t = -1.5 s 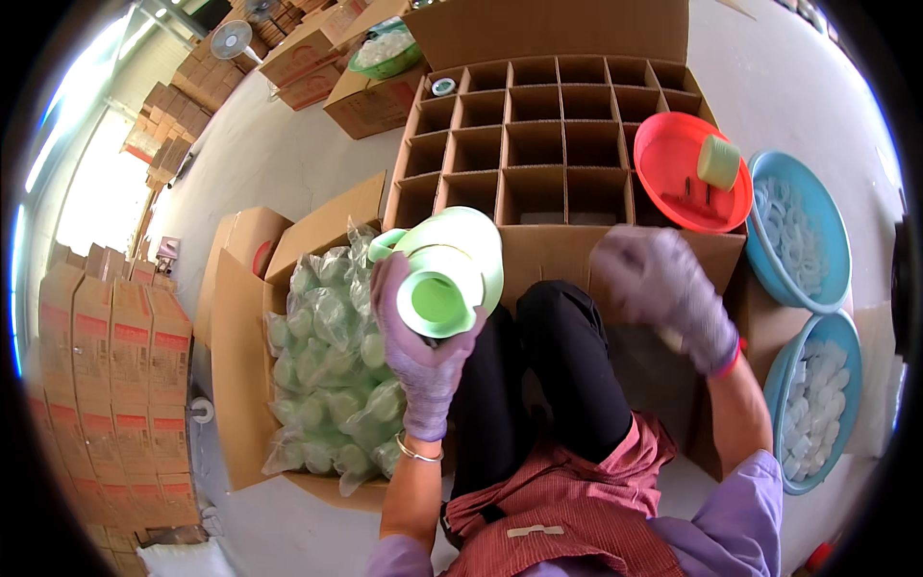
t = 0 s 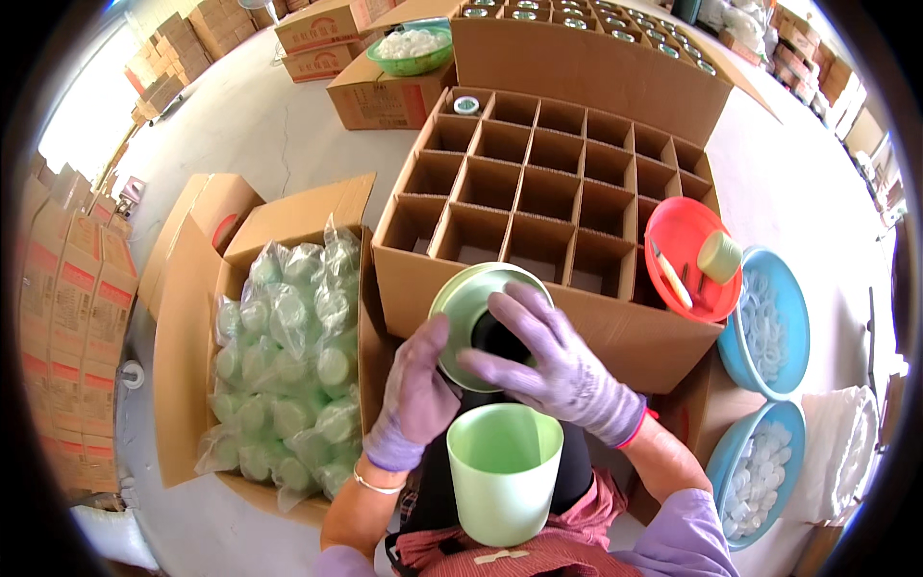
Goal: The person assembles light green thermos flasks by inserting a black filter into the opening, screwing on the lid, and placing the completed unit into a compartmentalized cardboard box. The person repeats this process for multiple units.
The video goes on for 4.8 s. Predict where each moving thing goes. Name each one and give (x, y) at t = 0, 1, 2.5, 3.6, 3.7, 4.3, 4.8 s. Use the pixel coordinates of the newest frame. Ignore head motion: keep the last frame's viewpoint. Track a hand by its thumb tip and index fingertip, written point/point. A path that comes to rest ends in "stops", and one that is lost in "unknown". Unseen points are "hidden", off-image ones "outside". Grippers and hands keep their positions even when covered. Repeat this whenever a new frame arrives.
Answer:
light green thermos body with handle: (503, 473) (503, 473) (459, 507) (481, 454) (492, 456) (509, 480) (511, 500)
round green base cap with black center: (490, 326) (572, 214) (572, 214) (572, 214) (572, 214) (489, 272) (502, 440)
silvery glass thermos liner: (466, 105) (462, 110) (399, 476) (444, 439) (468, 446) (511, 465) hidden
left hand: (467, 357)/(463, 315) (432, 233)/(413, 209) (380, 496)/(383, 450) (440, 446)/(439, 404) (469, 450)/(468, 409) (463, 282)/(502, 258) (488, 481)/(501, 432)
right hand: (505, 370)/(480, 333) (463, 113)/(458, 103) (551, 562)/(539, 532) (553, 477)/(556, 450) (565, 462)/(566, 446) (502, 305)/(508, 241) (570, 350)/(556, 350)

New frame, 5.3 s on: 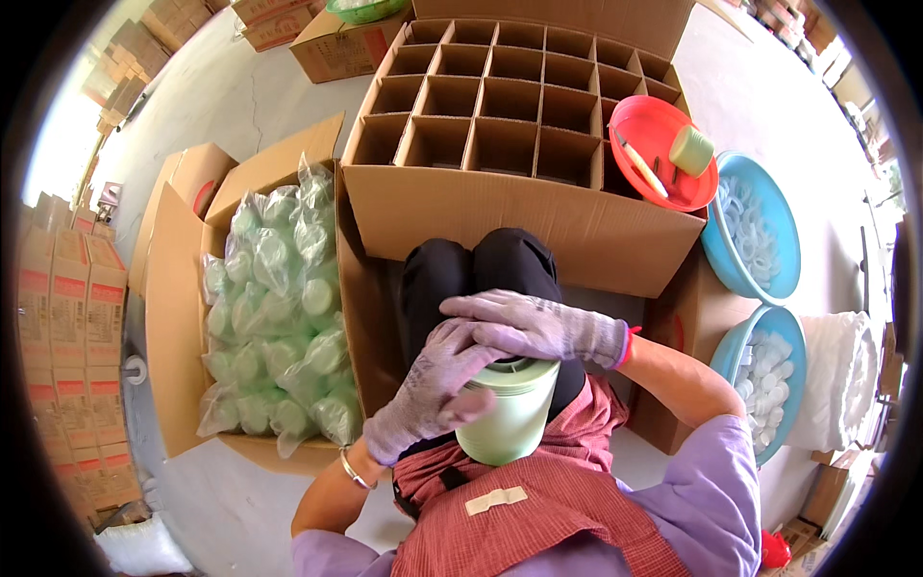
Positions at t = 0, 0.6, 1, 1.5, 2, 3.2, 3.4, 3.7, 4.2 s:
light green thermos body with handle: (505, 414) (557, 425) (512, 453) (542, 387) (557, 329) (427, 322) (425, 316) (417, 311) (416, 327)
round green base cap with black center: (505, 368) (624, 405) (578, 472) (629, 385) (656, 336) (490, 301) (482, 294) (472, 290) (479, 315)
red-handled wrench tool: (668, 183) (668, 183) (668, 183) (668, 183) (668, 183) (646, 178) (669, 157) (633, 199) (522, 344)
left hand: (501, 398)/(500, 337) (518, 384)/(530, 382) (515, 405)/(538, 394) (493, 349)/(496, 329) (526, 320)/(538, 295) (350, 294)/(355, 283) (349, 299)/(349, 278) (369, 292)/(377, 267) (389, 268)/(399, 285)
right hand: (484, 353)/(454, 316) (611, 390)/(597, 334) (563, 503)/(518, 465) (608, 371)/(588, 299) (608, 315)/(605, 261) (653, 188)/(656, 177) (660, 168)/(659, 170) (611, 212)/(603, 199) (523, 336)/(511, 317)

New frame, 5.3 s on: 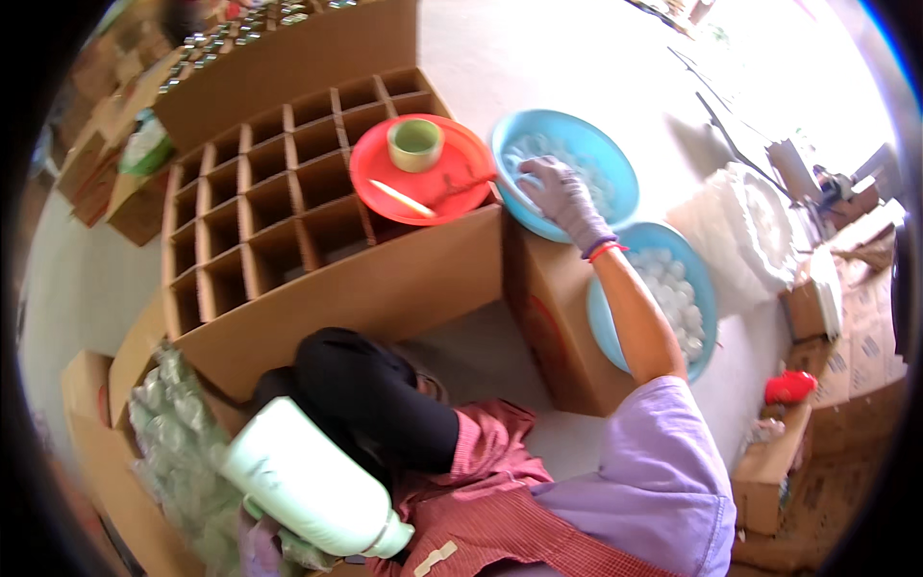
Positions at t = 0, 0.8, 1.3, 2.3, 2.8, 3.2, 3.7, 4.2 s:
light green thermos body with handle: (307, 480) (258, 411) (254, 388) (241, 354) (243, 346) (225, 353) (224, 370) (350, 465)
light green cup lid: (415, 144) (415, 144) (415, 144) (425, 143) (333, 331) (320, 311) (310, 374) (315, 369)
white plastic stopper: hidden (602, 254) (345, 372) (333, 309) hidden hidden hidden hidden
left hand: (277, 506)/(269, 483) (298, 421)/(294, 391) (290, 430)/(286, 399) (256, 418)/(258, 395) (282, 409)/(262, 388) (253, 421)/(253, 397) (253, 432)/(249, 408) (299, 475)/(284, 455)
right hand: (520, 183)/(524, 172) (599, 263)/(612, 231) (342, 366)/(331, 315) (408, 156)/(429, 131) (337, 357)/(296, 324) (312, 300)/(337, 233) (339, 424)/(302, 410) (301, 364)/(274, 344)

